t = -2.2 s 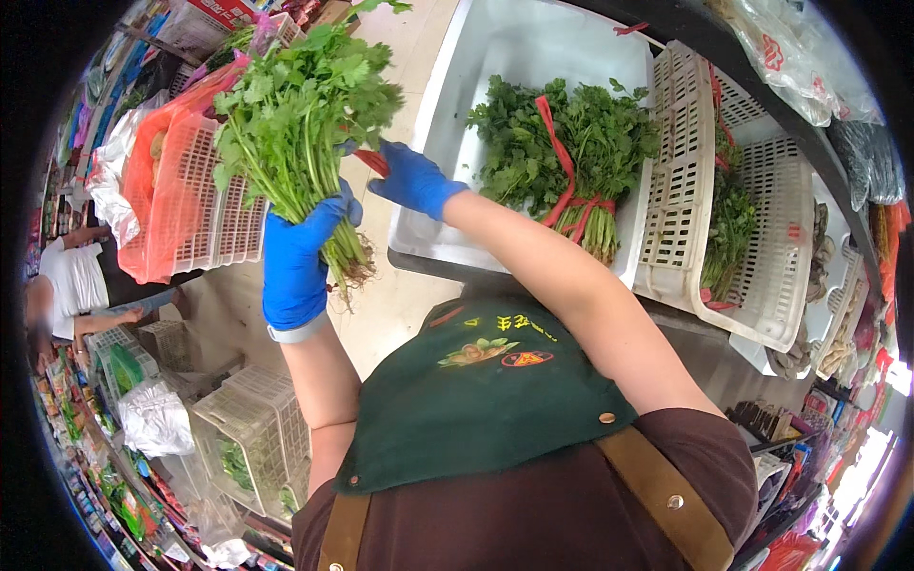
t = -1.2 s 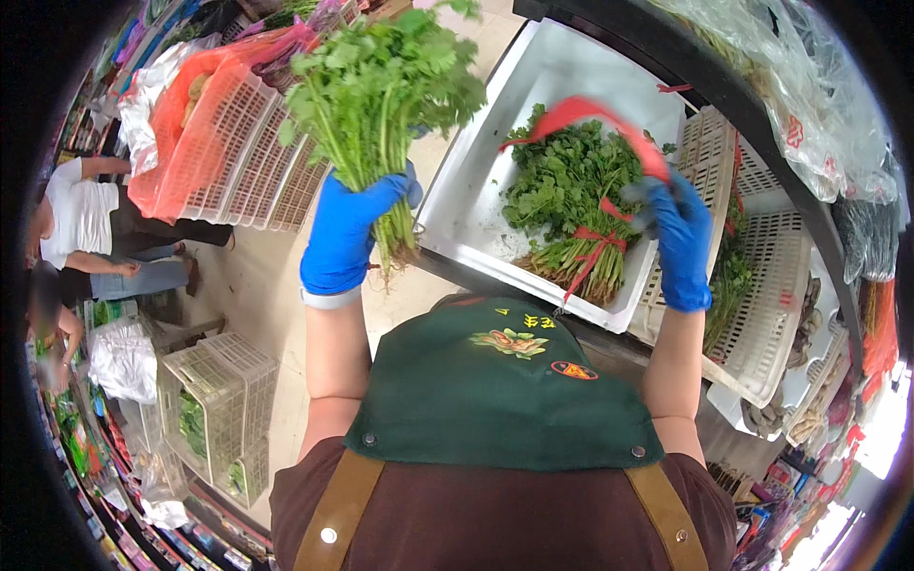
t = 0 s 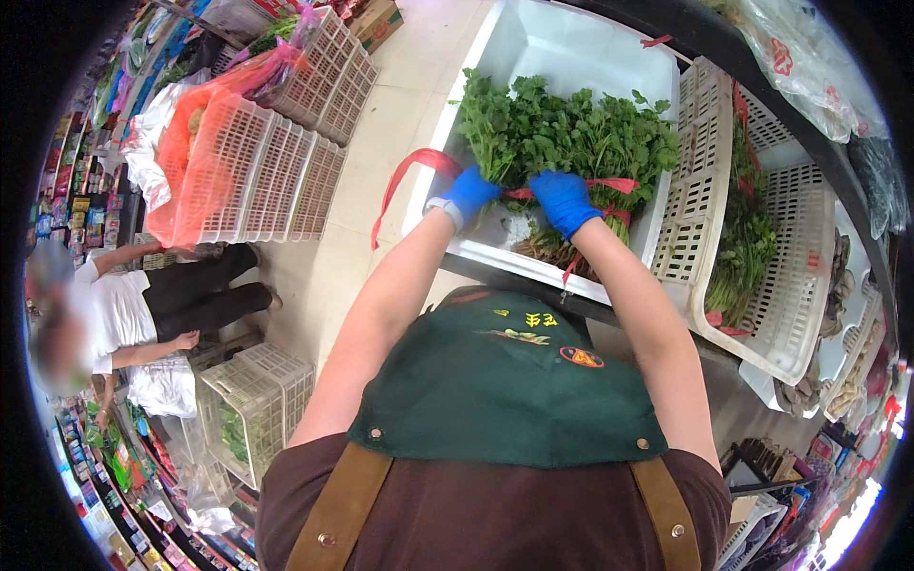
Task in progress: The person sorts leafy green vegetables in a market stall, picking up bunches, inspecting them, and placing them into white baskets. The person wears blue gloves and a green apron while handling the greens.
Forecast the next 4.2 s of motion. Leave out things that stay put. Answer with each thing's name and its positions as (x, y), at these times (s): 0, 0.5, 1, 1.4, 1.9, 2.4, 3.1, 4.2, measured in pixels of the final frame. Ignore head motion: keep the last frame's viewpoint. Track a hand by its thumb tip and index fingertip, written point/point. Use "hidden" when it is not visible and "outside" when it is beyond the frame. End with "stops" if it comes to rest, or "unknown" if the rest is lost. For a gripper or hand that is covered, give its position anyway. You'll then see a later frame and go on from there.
bunch of cilantro: (494, 143) (506, 144) (505, 141) (493, 138) (490, 142) (544, 143) stops
red plastic ribbon: (440, 163) (452, 167) (449, 179) (430, 177) (449, 170) (453, 163) stops
left hand: (501, 184)/(503, 167) (513, 189)/(509, 177) (525, 194)/(514, 177) (504, 200)/(493, 184) (478, 199)/(462, 190) (666, 228)/(667, 202) (742, 260)/(748, 240) (740, 254)/(745, 236)
right hand: (544, 190)/(542, 187) (577, 180)/(576, 177) (617, 205)/(617, 205) (605, 220)/(605, 218) (752, 291)/(746, 267) (734, 263)/(737, 261) (740, 302)/(740, 293) (718, 297)/(729, 290)

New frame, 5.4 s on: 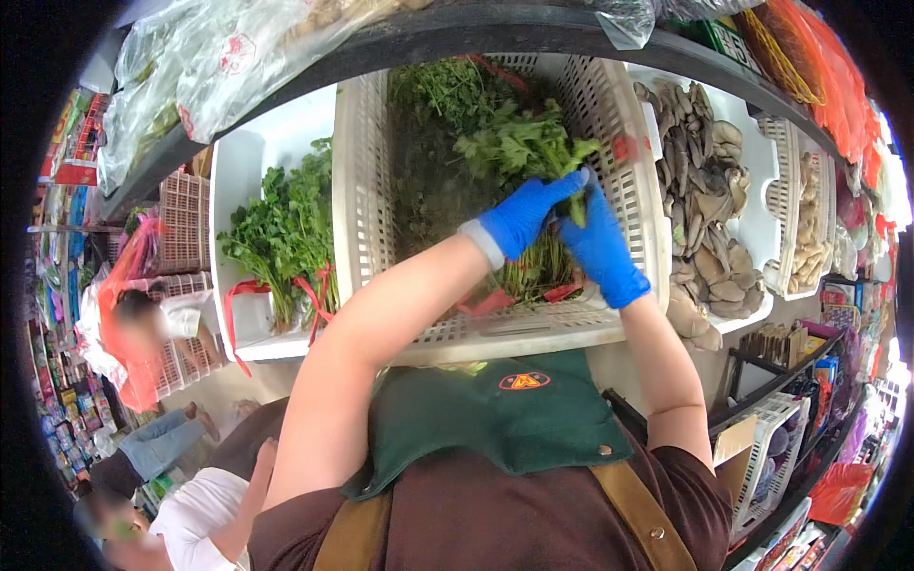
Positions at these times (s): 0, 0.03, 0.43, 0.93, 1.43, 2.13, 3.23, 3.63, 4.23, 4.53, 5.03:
bunch of cilantro: (536, 157) (537, 153) (463, 155) (455, 158) (400, 162) (416, 155) (453, 144) (440, 144) (431, 150) (433, 155) (432, 158)
small bunch of cilantro: hidden hidden hidden hidden hidden hidden (382, 163) (399, 160) (369, 159) (332, 163) (319, 169)
left hand: (574, 173)/(589, 180) (571, 173)/(585, 179) (486, 157)/(506, 160) (438, 155)/(475, 154) (388, 172)/(431, 158) (421, 198)/(427, 177) (383, 220)/(393, 204) (402, 226)/(402, 205) (383, 208)/(390, 195) (372, 199)/(379, 177) (353, 207)/(360, 197)
right hand: (566, 217)/(583, 177) (555, 220)/(584, 170) (560, 198)/(562, 170) (491, 193)/(491, 198) (532, 197)/(535, 196) (420, 217)/(407, 193) (435, 189)/(426, 172) (414, 195)/(413, 177) (409, 197)/(407, 176) (423, 203)/(416, 180) (433, 198)/(422, 177)

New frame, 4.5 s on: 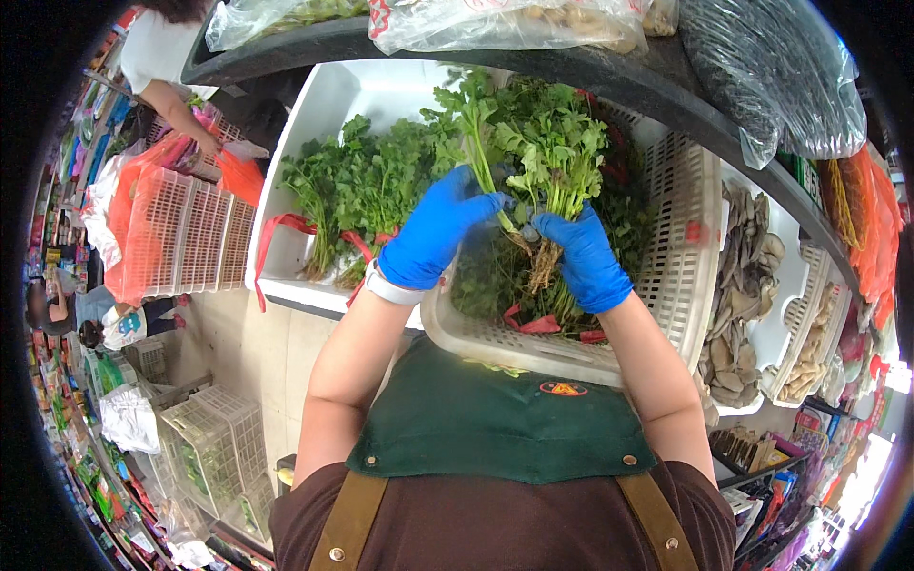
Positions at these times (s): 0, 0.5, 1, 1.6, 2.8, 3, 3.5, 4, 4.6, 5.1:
bunch of cilantro: (561, 178) (561, 180) (568, 180) (587, 177) (582, 176) (578, 172) (575, 174) (580, 174) (586, 177) (649, 166)
small bunch of cilantro: (473, 143) (462, 143) (493, 154) (493, 145) (468, 149) (478, 148) (483, 150) (505, 159) (487, 153) (461, 146)
left hand: (502, 193)/(508, 176) (483, 193)/(489, 187) (522, 193)/(523, 191) (501, 186)/(510, 188) (490, 183)/(495, 181) (497, 179)/(503, 178) (503, 191)/(519, 174) (520, 201)/(527, 182) (500, 184)/(507, 163) (472, 178)/(488, 164)
right hand: (538, 217)/(535, 193) (551, 216)/(541, 193) (557, 220)/(545, 199) (557, 210)/(550, 187) (563, 224)/(551, 203) (561, 215)/(554, 187) (574, 205)/(553, 193) (530, 213)/(542, 184) (551, 206)/(556, 188) (632, 201)/(632, 181)

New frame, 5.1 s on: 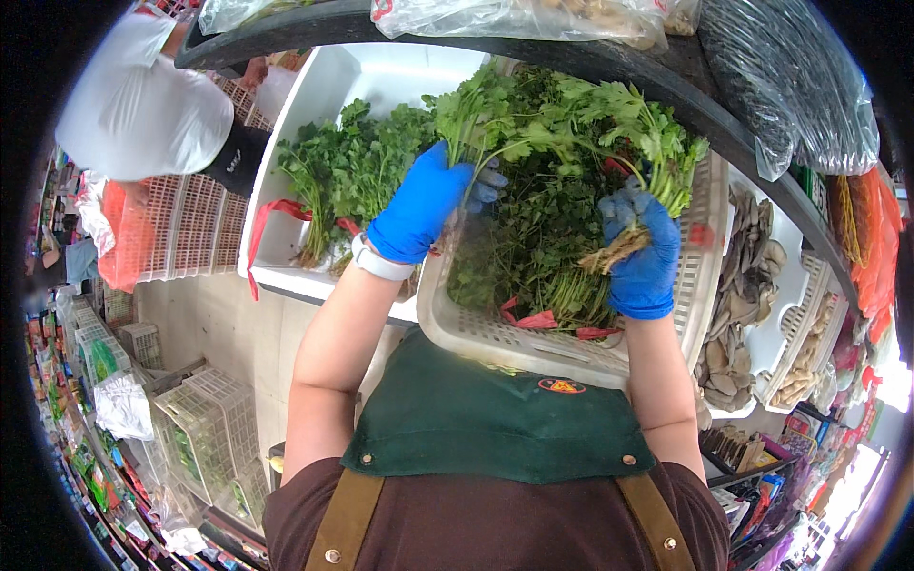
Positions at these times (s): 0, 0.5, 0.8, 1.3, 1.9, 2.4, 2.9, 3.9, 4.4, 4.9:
bunch of cilantro: (660, 168) (683, 175) (687, 173) (679, 175) (572, 169) (561, 176) (572, 179) (584, 182) (611, 174) (605, 172)
small bunch of cilantro: (464, 136) (437, 132) (427, 128) (431, 128) (463, 146) (479, 137) (515, 165) (502, 150) (497, 151) (516, 154)
left hand: (475, 170)/(492, 156) (445, 159)/(469, 155) (429, 151)/(455, 162) (432, 151)/(459, 156) (497, 173)/(500, 166) (516, 158)/(506, 154) (547, 204)/(526, 180) (524, 184)/(527, 180) (522, 181)/(522, 184) (528, 191)/(528, 171)
right hand: (640, 203)/(641, 182) (658, 208)/(661, 188) (700, 214)/(692, 193) (696, 217)/(686, 199) (568, 208)/(545, 181) (551, 224)/(531, 194) (563, 219)/(539, 198) (540, 211)/(540, 191) (566, 202)/(567, 185) (552, 203)/(557, 180)

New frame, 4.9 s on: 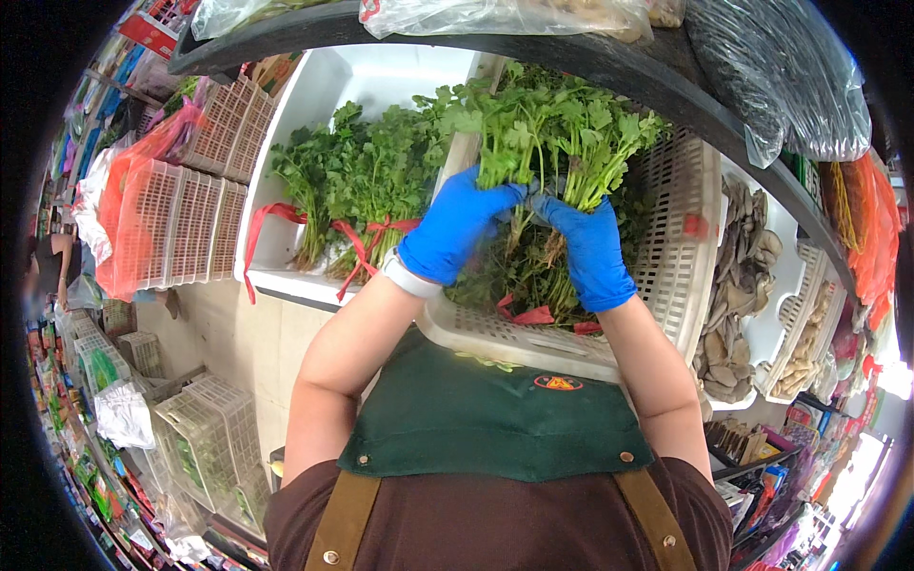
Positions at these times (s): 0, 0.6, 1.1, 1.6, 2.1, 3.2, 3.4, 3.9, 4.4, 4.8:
bunch of cilantro: (594, 164) (606, 168) (567, 167) (558, 168) (569, 161) (599, 151) (599, 150) (585, 151) stops
small bunch of cilantro: (504, 150) (463, 121) (486, 125) (466, 116) (444, 115) (498, 139) (485, 134) (505, 133) (483, 121) (491, 117)
left hand: (518, 186)/(517, 166) (482, 141)/(492, 137) (505, 153)/(520, 146) (486, 143)/(501, 137) (474, 144)/(470, 138) (515, 187)/(514, 183) (505, 175)/(496, 163) (534, 188)/(521, 159) (513, 163)/(500, 147) (526, 163)/(510, 140)
right hand: (542, 197)/(547, 174) (570, 212)/(570, 203) (535, 213)/(524, 189) (526, 226)/(520, 205) (563, 202)/(535, 178) (575, 174)/(566, 161) (578, 181)/(567, 166) (555, 184)/(547, 169) (563, 185)/(556, 170) (556, 191)/(549, 180)

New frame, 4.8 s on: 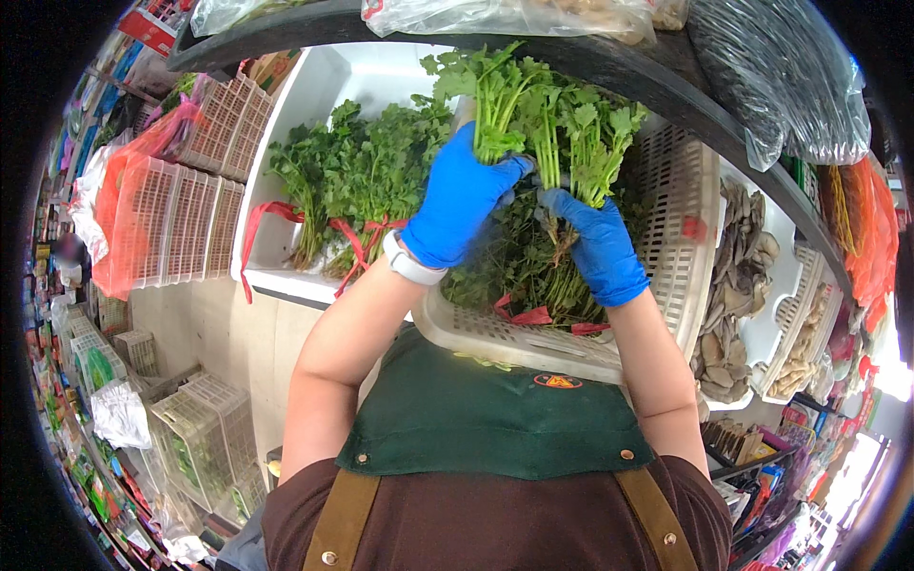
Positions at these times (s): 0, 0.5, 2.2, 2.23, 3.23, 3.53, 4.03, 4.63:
bunch of cilantro: (588, 157) (599, 155) (567, 156) (573, 154) (563, 161) (562, 162) (574, 160) (612, 156)
small bunch of cilantro: (496, 117) (492, 123) (500, 136) (499, 136) (477, 117) (495, 124) (477, 123) (479, 118)
left hand: (530, 163)/(514, 141) (518, 167)/(514, 154) (530, 185)/(522, 156) (528, 184)/(525, 158) (531, 156)/(522, 153) (533, 167)/(523, 155) (519, 166)/(513, 153) (500, 160)/(494, 140)
right hand: (559, 193)/(552, 181) (567, 194)/(560, 180) (549, 196)/(542, 178) (554, 195)/(548, 179) (564, 198)/(545, 159) (559, 200)/(551, 167) (566, 192)/(561, 161) (583, 178)/(591, 158)

